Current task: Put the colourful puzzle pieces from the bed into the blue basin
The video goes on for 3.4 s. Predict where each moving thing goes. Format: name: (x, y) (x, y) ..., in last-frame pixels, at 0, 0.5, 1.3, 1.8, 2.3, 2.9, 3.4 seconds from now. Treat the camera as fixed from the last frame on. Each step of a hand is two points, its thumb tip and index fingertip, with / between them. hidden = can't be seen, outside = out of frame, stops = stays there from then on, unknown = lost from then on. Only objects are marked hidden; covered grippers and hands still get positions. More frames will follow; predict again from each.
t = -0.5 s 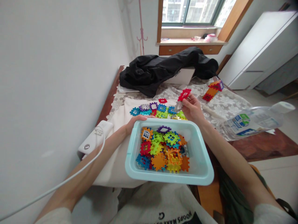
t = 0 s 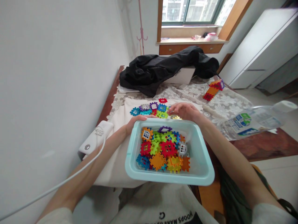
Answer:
bunch of blue and green puzzle pieces: (172, 112) (172, 112) (173, 113) (174, 112) (174, 110) (176, 121) (171, 143)
right hand: (186, 109)/(174, 114) (168, 120)/(164, 116) (170, 117)/(168, 110) (172, 115)/(170, 110) (173, 109)/(174, 107) (185, 124)/(179, 116) (177, 111)/(169, 110)

